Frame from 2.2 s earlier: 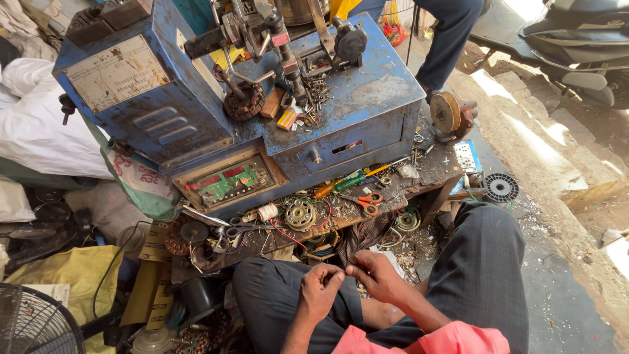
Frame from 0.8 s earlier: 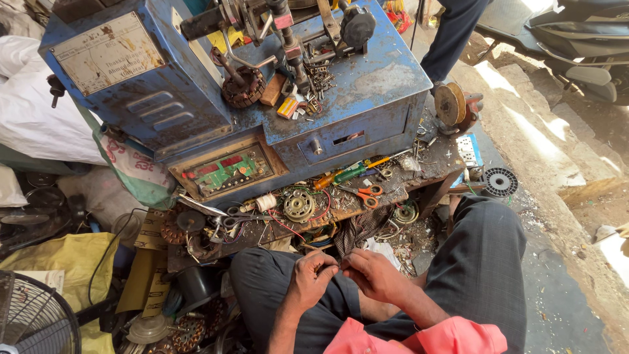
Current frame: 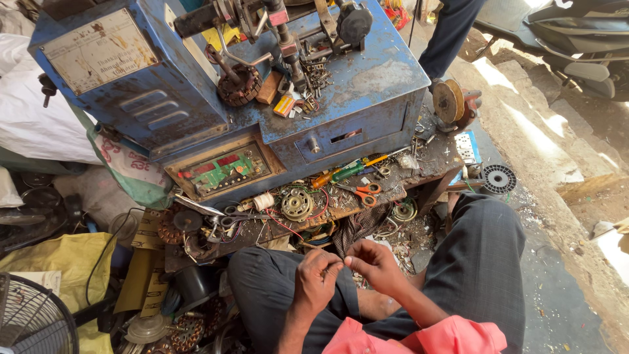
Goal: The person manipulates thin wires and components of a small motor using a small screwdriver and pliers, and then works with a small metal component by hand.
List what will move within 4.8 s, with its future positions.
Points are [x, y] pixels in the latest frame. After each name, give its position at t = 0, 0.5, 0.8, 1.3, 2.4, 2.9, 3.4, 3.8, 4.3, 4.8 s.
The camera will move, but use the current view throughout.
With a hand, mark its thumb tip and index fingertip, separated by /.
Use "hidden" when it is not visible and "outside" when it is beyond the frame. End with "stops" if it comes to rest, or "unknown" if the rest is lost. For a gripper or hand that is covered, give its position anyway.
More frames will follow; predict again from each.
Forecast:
left hand: [341, 262]/[337, 262] [339, 261]/[336, 259] [340, 264]/[336, 262] [340, 265]/[338, 264] [337, 261]/[335, 259] [336, 264]/[336, 261] [333, 266]/[332, 261] [330, 260]/[328, 258] [329, 259]/[330, 251] [330, 259]/[328, 251]

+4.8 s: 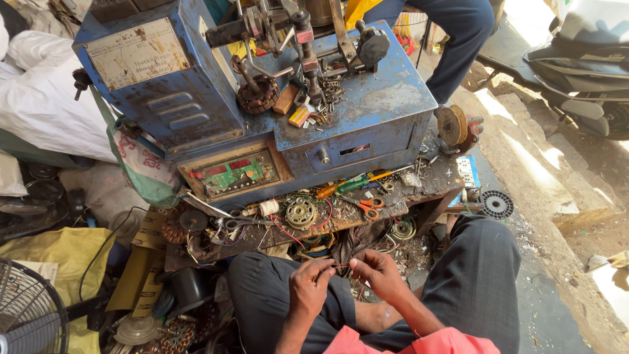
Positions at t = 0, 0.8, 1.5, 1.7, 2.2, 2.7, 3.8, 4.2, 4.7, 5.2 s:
small yellow screwdriver: [310, 260] [314, 255] [321, 274] [326, 279] [325, 279] [311, 278] [325, 281] [328, 284] [321, 279] [323, 282]
left hand: [331, 270]/[330, 262] [342, 271]/[339, 264] [341, 265]/[341, 261] [343, 266]/[345, 262] [342, 266]/[343, 262] [329, 261]/[329, 258] [340, 268]/[340, 265] [348, 270]/[347, 268] [342, 270]/[340, 265] [341, 268]/[339, 268]

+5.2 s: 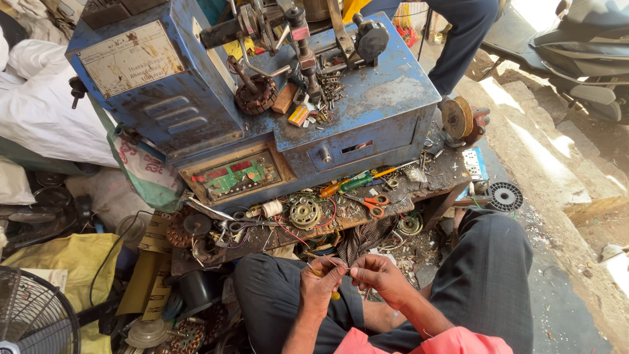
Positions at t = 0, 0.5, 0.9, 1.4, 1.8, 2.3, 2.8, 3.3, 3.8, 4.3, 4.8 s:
thin reddish wire: [348, 269] [347, 267] [342, 263] [346, 268] [349, 261] [353, 277] [352, 278] [352, 280] [356, 283] [355, 273] [358, 275]
small yellow screwdriver: [326, 282] [323, 282] [312, 285] [313, 278] hidden hidden hidden hidden [338, 311] [325, 309] [332, 312]
left hand: [344, 267]/[342, 267] [341, 267]/[339, 264] [325, 265]/[328, 265] [333, 271]/[333, 269] [346, 265]/[343, 262] [350, 281]/[350, 283] [349, 279]/[346, 278] [348, 279]/[349, 286] [348, 281]/[349, 289] [339, 284]/[343, 291] [340, 284]/[341, 293]

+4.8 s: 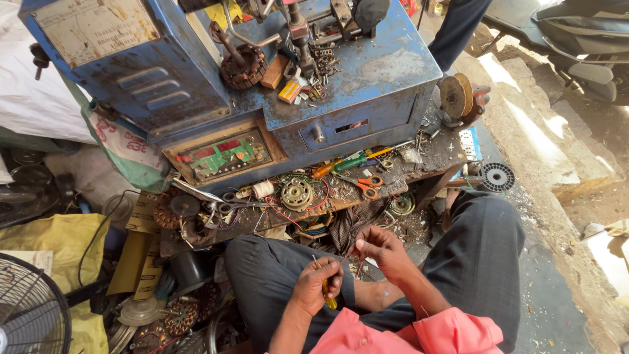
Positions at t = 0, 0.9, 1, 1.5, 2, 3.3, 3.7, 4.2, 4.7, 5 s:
small yellow screwdriver: [327, 290] [325, 285] [323, 282] [318, 282] [316, 283] [329, 289] [329, 264] hidden hidden hidden
left hand: [336, 263]/[336, 272] [341, 262]/[343, 266] [338, 262]/[341, 266] [334, 261]/[336, 267] [329, 261]/[331, 267] [339, 265]/[340, 270] [347, 261]/[345, 256] [341, 255]/[338, 253] stops
right hand: [358, 242]/[359, 244] [352, 245]/[353, 256] [353, 245]/[353, 254] [356, 242]/[355, 250] [357, 242]/[356, 247] [363, 236]/[361, 235] [352, 249]/[352, 251] [358, 247]/[353, 241] [352, 255]/[349, 247] [350, 253]/[349, 247]

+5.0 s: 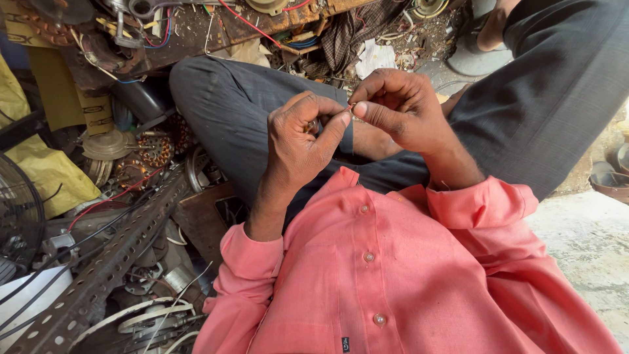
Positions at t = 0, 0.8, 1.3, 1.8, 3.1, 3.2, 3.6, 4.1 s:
thin reddish wire: [351, 108] [353, 114] [353, 110] [372, 113] [356, 106] [361, 102] [361, 96] [357, 98]
left hand: [345, 113]/[340, 112] [345, 116]/[340, 116] [343, 112]/[336, 114] [360, 120]/[358, 117] [349, 93]/[347, 90] [353, 97]/[349, 94] [349, 92]/[345, 88] [350, 85]/[347, 82]
right hand: [358, 111]/[357, 101] [360, 114]/[363, 109] [364, 112]/[359, 92] [381, 95]/[386, 91] [370, 109]/[370, 106] [376, 105]/[373, 101] [383, 100]/[371, 112] [380, 109]/[366, 110]

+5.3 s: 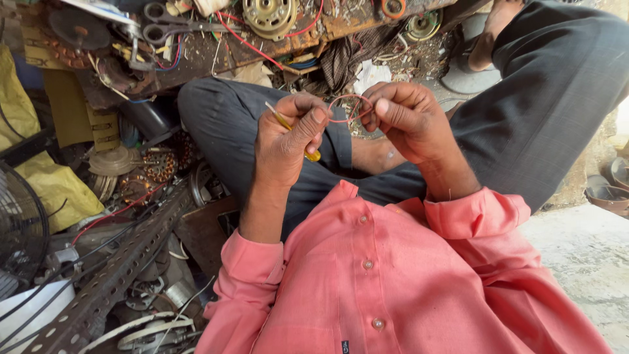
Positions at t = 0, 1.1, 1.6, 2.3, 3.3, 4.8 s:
thin reddish wire: [350, 106] [355, 100] [349, 119] [350, 121] [351, 106] [356, 110]
small yellow screwdriver: [297, 137] [315, 144] [311, 139] [306, 134] hidden hidden
left hand: [320, 113]/[323, 114] [352, 125]/[344, 92] [348, 127]/[339, 117] [340, 120]/[335, 120] [347, 112]/[345, 95] [352, 109]/[347, 104]
right hand: [382, 106]/[371, 105] [370, 105]/[362, 104] [362, 115]/[357, 121] [347, 132]/[350, 99] [364, 115]/[357, 101] [360, 120]/[361, 111]

